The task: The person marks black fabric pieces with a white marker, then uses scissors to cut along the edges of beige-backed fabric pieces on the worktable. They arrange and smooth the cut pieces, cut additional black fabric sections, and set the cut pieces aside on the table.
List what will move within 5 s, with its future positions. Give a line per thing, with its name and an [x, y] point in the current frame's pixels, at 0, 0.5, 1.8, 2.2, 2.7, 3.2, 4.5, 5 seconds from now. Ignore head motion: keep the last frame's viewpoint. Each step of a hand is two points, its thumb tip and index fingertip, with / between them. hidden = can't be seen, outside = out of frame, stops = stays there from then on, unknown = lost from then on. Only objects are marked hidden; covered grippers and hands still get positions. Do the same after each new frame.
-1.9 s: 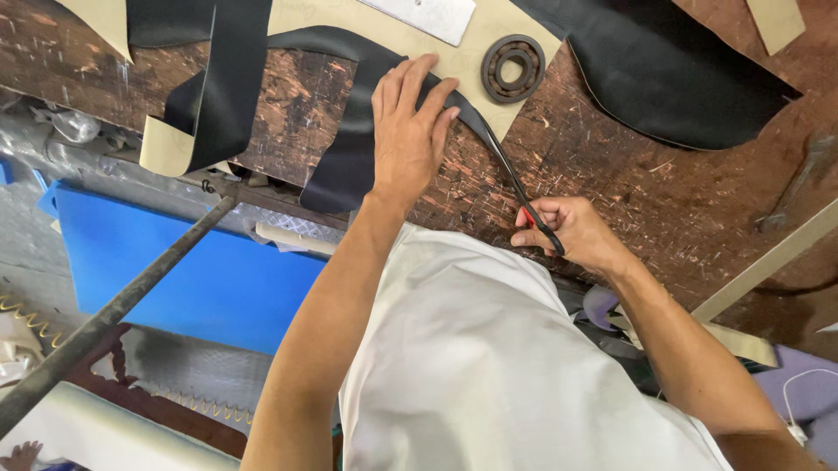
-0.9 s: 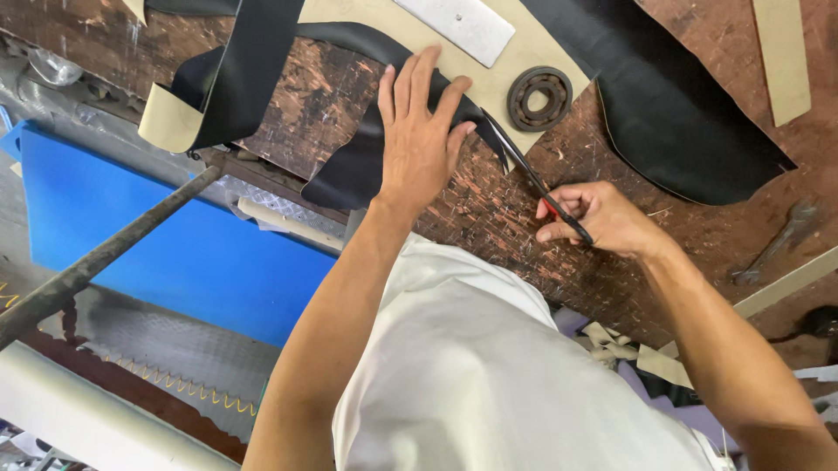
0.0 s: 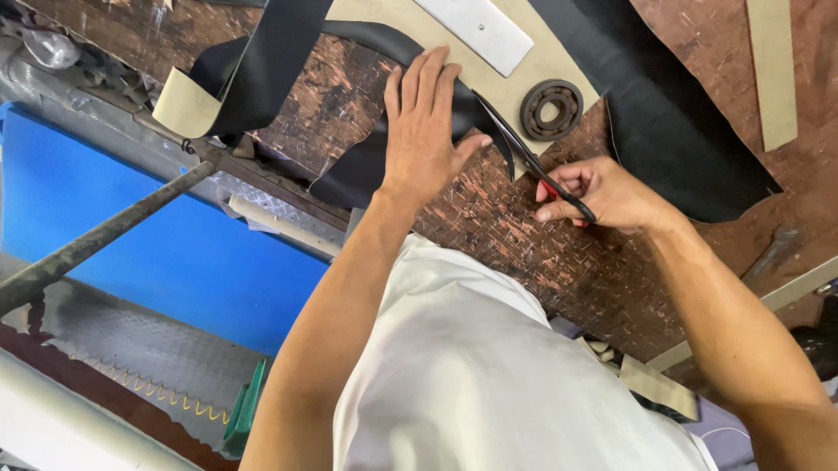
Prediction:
scissors with red and black handles: [534, 162] [529, 151] [484, 170] [528, 146] [564, 84] [560, 92] [509, 123] [501, 108]
curved black fabric offcut: [375, 147] [455, 102] [446, 95] [456, 107] [463, 107] [464, 106] [451, 97] [439, 93]
left hand: [484, 138]/[455, 69] [453, 114]/[451, 60] [453, 117]/[451, 60] [455, 116]/[450, 60] [455, 119]/[452, 61] [455, 118]/[451, 60] [457, 116]/[418, 28] [462, 118]/[391, 18]
right hand: [539, 217]/[540, 203] [538, 204]/[538, 189] [475, 219]/[477, 211] [540, 196]/[537, 186] [599, 139]/[607, 112] [587, 150]/[597, 125] [514, 182]/[523, 168] [509, 167]/[519, 154]

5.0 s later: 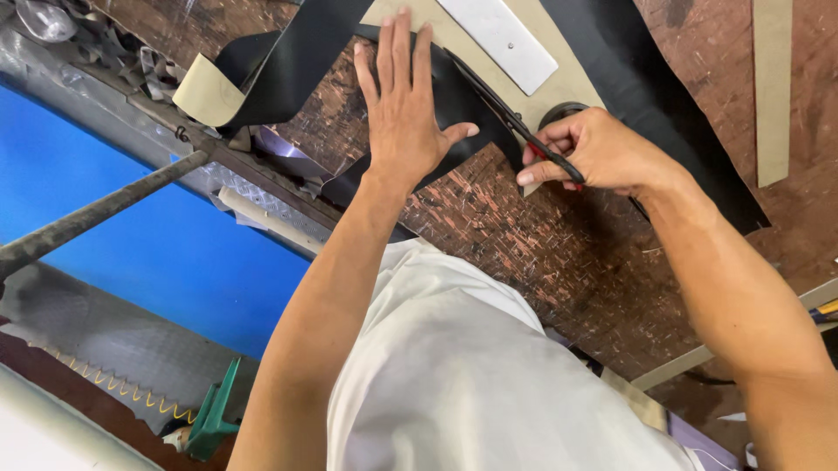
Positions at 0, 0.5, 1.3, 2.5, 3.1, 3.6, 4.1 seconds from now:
scissors with red and black handles: [519, 124] [516, 108] [516, 76] [494, 48] [474, 44] [586, 80] [618, 222]
curved black fabric offcut: [458, 105] [450, 103] [435, 105] [417, 110] [418, 109] [469, 116] [469, 116]
left hand: [478, 131]/[421, 28] [479, 136]/[405, 24] [435, 67]/[386, 6] [415, 48]/outside [414, 54]/outside [419, 65]/outside [545, 174]/[592, 109]
right hand: [522, 182]/[532, 170] [529, 165]/[532, 152] [544, 132]/[541, 117] [527, 102]/[529, 79] [510, 97]/[513, 78] [589, 155]/[593, 133] [611, 267]/[610, 252]

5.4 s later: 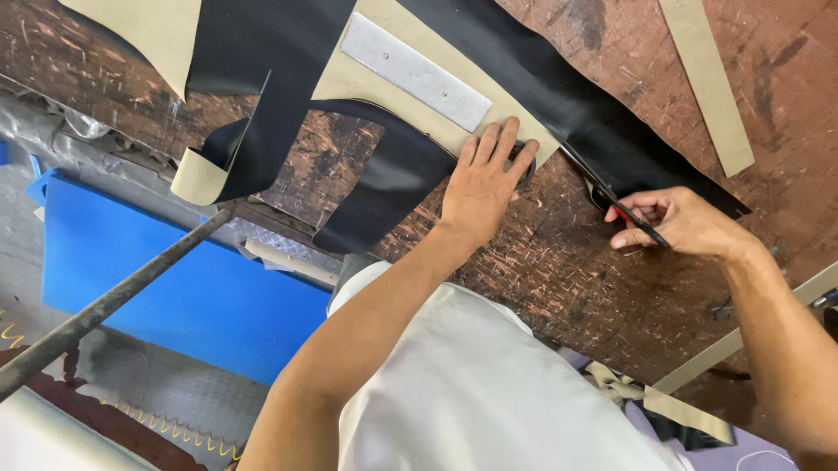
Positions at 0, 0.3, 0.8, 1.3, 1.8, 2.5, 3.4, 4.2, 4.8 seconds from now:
scissors with red and black handles: [613, 200] [612, 199] [598, 189] [586, 173] [579, 158] [567, 146] [540, 115] [537, 106] [519, 93]
left hand: [511, 194]/[535, 137] [511, 195]/[531, 139] [512, 198]/[512, 137] [514, 199]/[508, 138] [463, 90]/[426, 46] [443, 63]/[419, 45] [454, 63]/[416, 41] [453, 64]/[410, 20] [453, 65]/[391, 13]
right hand: [611, 245]/[608, 225] [607, 243]/[605, 226] [592, 234]/[596, 215] [584, 221]/[592, 201] [576, 209]/[587, 189] [563, 199]/[575, 175] [540, 170]/[554, 144] [535, 159]/[546, 136] [514, 145]/[528, 119]

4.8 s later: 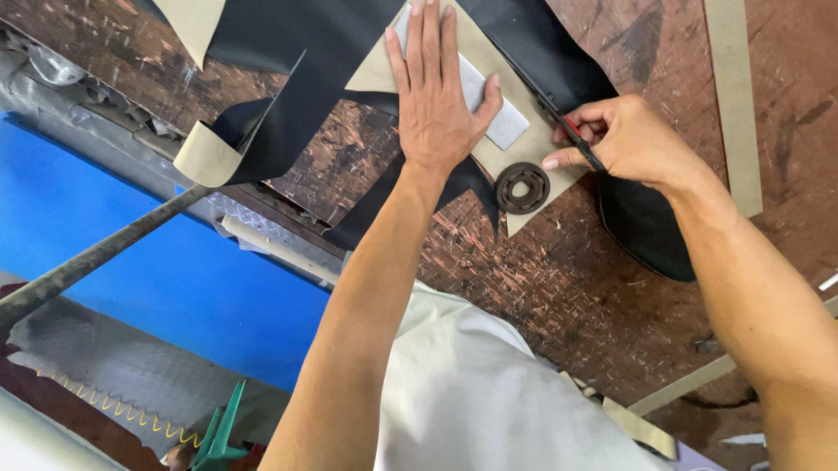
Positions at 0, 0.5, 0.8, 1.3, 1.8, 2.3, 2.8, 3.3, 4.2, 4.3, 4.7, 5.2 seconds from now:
scissors with red and black handles: [554, 113] [537, 91] [525, 81] [514, 66] [516, 68] [521, 86] [388, 200] [316, 175] [312, 165] [319, 156] [328, 148] [342, 123]
curved black fabric offcut: [458, 181] [458, 181] [458, 181] [458, 181] [458, 181] [458, 181] [341, 171] [311, 174] [310, 170] [312, 169] [318, 167] [322, 179]
black fabric strip with beige backing: [240, 147] [240, 147] [240, 147] [240, 147] [240, 147] [240, 147] [249, 171] [224, 150] [222, 141] stops
left hand: [493, 74]/[440, 10] [493, 74]/[436, 6] [493, 75]/[436, 8] [494, 77]/[436, 11] [495, 77]/[439, 11] [480, 130]/[467, 52] [341, 134]/[361, 111] [311, 100]/[328, 87] [307, 96]/[327, 84] [307, 96]/[327, 85] [304, 97]/[323, 88] [300, 99]/[318, 90]
right hand: [542, 165]/[557, 139] [522, 147]/[539, 122] [510, 140]/[530, 116] [495, 129]/[522, 103] [493, 130]/[514, 98] [493, 152]/[541, 123] [348, 235]/[363, 227] [266, 201]/[281, 197] [252, 180]/[273, 184] [259, 173]/[279, 176] [269, 161]/[286, 166] [284, 140]/[300, 146]

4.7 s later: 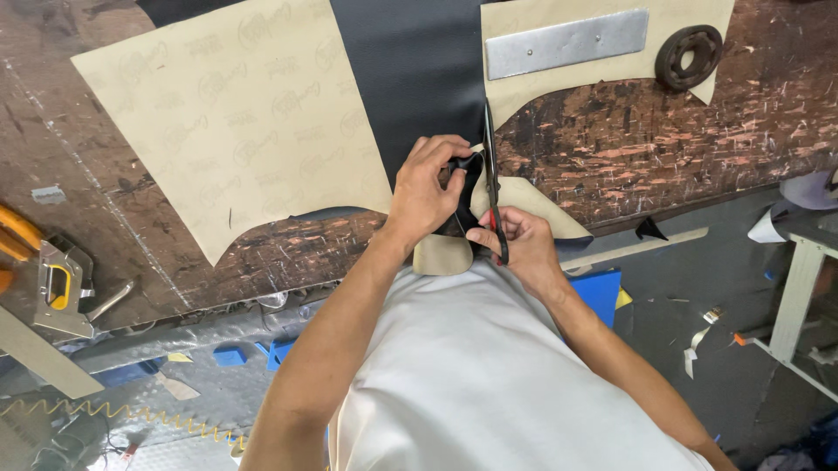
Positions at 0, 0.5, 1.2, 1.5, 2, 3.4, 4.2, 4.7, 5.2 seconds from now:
scissors with red and black handles: [494, 187] [491, 162] [491, 133] [490, 126] [487, 107] [547, 206] [525, 189] [574, 60] [657, 33]
flat metal plate: [567, 43] [567, 43] [567, 43] [567, 43] [567, 43] [567, 43] [567, 43] [567, 43] [571, 22]
curved black fabric offcut: [532, 203] [542, 208] [490, 214] [488, 215] [491, 215] [575, 167] hidden hidden hidden
black fabric strip with beige backing: [450, 246] [450, 245] [451, 243] [451, 243] [452, 241] [456, 237] [472, 219] [393, 251] hidden
left hand: [458, 172]/[465, 154] [457, 176]/[464, 158] [460, 179]/[463, 161] [460, 178]/[463, 160] [466, 172]/[467, 149] [441, 148]/[447, 127] [481, 263]/[469, 255] [391, 286]/[385, 286] [550, 110]/[544, 91]
right hand: [470, 232]/[479, 225] [469, 210]/[478, 204] [470, 184]/[478, 178] [471, 174]/[478, 171] [471, 157]/[480, 154] [524, 238]/[540, 238] [559, 226]/[541, 180] [583, 102]/[601, 36] [610, 62]/outside

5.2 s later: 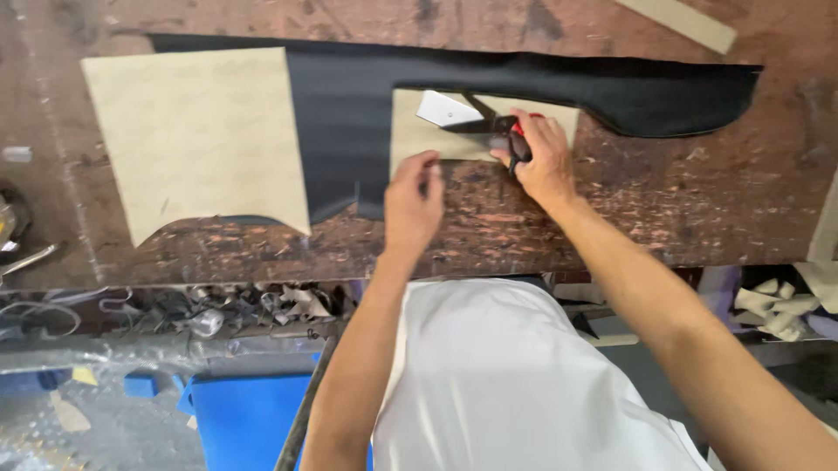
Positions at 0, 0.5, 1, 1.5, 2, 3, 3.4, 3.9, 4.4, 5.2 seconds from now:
scissors with red and black handles: [492, 124] [672, 142] [749, 142] stops
flat metal plate: [456, 113] [629, 146] [675, 158] stops
white marker: hidden outside outside [833, 29] [808, 34] [519, 225] [546, 217] [567, 215] [472, 218] [491, 229]
arched black fabric panel with beige backing: [471, 141] [478, 131] [467, 135] [507, 183] [357, 161] [346, 164] stops
arched black fabric panel: hidden hidden hidden [597, 203] [529, 179] [526, 191] [522, 197] stops
left hand: [435, 169]/[433, 156] [551, 159]/[526, 148] [543, 162]/[535, 161] [580, 222]/[569, 224] [345, 193]/[336, 190] [488, 219]/[508, 181] [489, 221]/[513, 177] [487, 222]/[504, 180] [442, 229]/[447, 180] [440, 232]/[447, 178]
right hand: [487, 147]/[511, 98] [630, 163]/[677, 125] [729, 198]/[748, 155] unknown

